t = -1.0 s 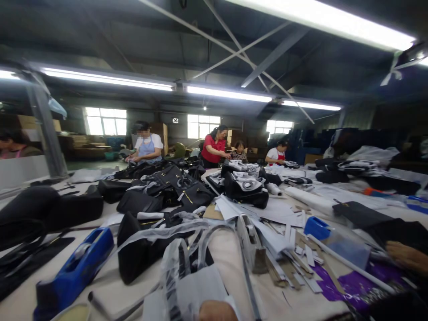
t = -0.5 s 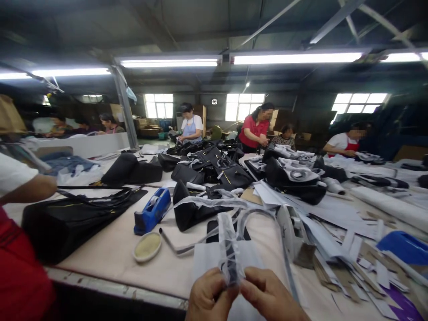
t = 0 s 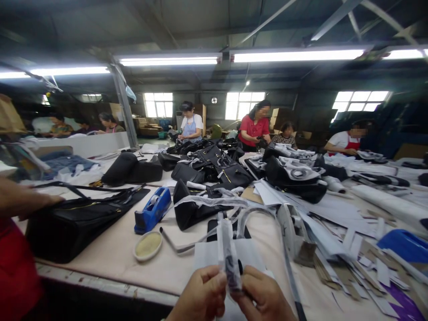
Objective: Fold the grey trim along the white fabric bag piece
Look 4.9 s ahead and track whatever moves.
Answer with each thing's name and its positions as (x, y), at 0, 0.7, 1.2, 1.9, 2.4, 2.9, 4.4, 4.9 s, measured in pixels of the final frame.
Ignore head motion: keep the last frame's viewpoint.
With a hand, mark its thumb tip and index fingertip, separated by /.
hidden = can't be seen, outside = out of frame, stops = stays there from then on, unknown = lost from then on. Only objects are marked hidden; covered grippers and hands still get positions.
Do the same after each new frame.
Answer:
grey film-wrapped strap trim: (229, 257) (224, 275) (237, 265) (233, 259) (224, 257) (225, 257) (229, 272) (232, 271)
left hand: (229, 276)/(230, 290) (225, 227)/(224, 240) (219, 220)/(218, 233) (235, 283)/(236, 297) (226, 266)/(222, 284) (227, 287)/(228, 294) (225, 255)/(235, 253) (209, 257)/(210, 257)
right hand: (234, 288)/(234, 301) (226, 320)/outside unknown

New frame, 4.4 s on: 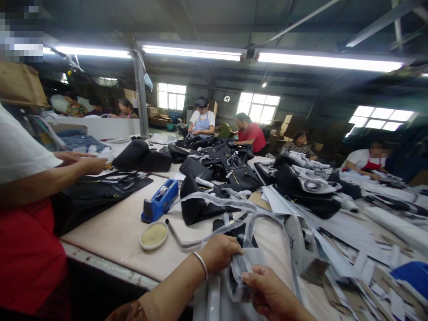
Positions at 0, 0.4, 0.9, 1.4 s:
grey film-wrapped strap trim: (238, 276) (244, 277) (245, 274) (248, 268)
black bag with white fabric cover: (231, 290) (231, 290) (231, 290) (256, 304)
left hand: (233, 258)/(244, 257) (218, 258)/(218, 258) outside outside
right hand: (242, 274)/(248, 283) (246, 274)/(254, 283) (246, 278)/(254, 286) (247, 286)/(255, 291)

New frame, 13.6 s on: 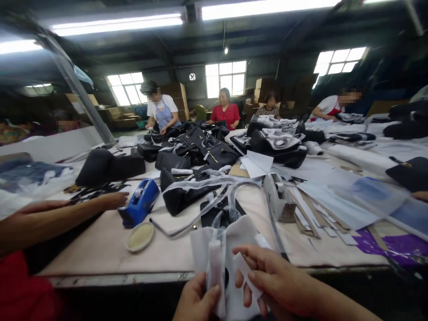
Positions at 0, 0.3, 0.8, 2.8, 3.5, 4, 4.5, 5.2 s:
grey film-wrapped strap trim: (217, 245) (217, 254) (215, 252) (211, 266) (212, 262) (211, 265) (209, 274) (208, 286)
black bag with white fabric cover: (231, 269) (237, 273) (229, 272) (220, 279) (222, 277) (221, 278) (222, 280) (220, 282)
small white paper strip: (247, 276) (236, 285) hidden (203, 288) (200, 287) (201, 287) (205, 292) (203, 289)
left hand: (222, 289)/(225, 282) (220, 286)/(223, 277) (217, 292)/(220, 275) (219, 301)/(218, 296) (214, 302)/(218, 301) (215, 299)/(220, 298) (218, 305)/(219, 310) (217, 300)/(221, 308)
right hand: (243, 282)/(230, 264) (235, 285)/(233, 296) (225, 285)/(211, 291) (209, 286)/(211, 301) (222, 302)/(223, 318) (225, 305)/(228, 311) (213, 287)/(207, 297) (211, 289)/(208, 293)

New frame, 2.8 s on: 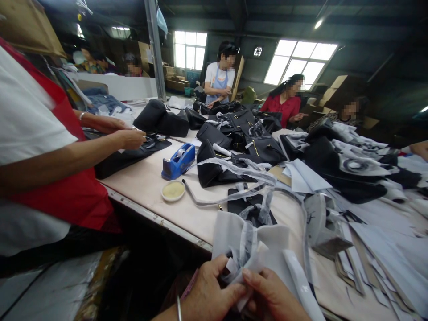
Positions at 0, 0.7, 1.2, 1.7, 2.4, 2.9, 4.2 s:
grey film-wrapped strap trim: (244, 251) (243, 248) (242, 250) (238, 257) (234, 266) (234, 265) (248, 250)
small white paper strip: (232, 266) (225, 262) (227, 263) (230, 269) (228, 265) hidden (241, 275)
left hand: (247, 288)/(243, 281) (241, 285)/(243, 286) (243, 283)/(247, 285) (243, 289)/(240, 292) (241, 283)/(242, 292) unknown
right hand: (245, 271)/(236, 281) (244, 288)/(241, 301) (250, 294)/(249, 299) (239, 270)/(234, 276) (237, 271)/(233, 272) (239, 273)/(241, 279) (253, 293)/(242, 279)

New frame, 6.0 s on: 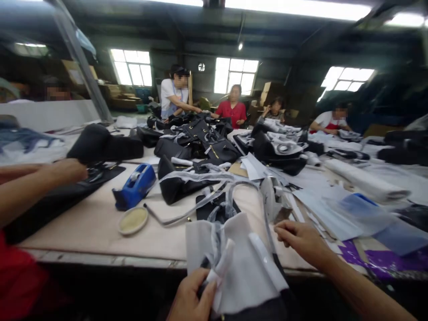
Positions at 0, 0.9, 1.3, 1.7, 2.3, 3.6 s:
grey film-wrapped strap trim: hidden (212, 256) (214, 254) (214, 253) (213, 248) (217, 246)
small white paper strip: hidden (212, 280) (213, 279) (212, 279) (207, 275) (210, 270)
right hand: (275, 231)/(276, 240) (215, 280)/(222, 297) (221, 287)/(223, 301) (220, 285)/(220, 296) (216, 280)/(218, 289) (238, 293)/(225, 291)

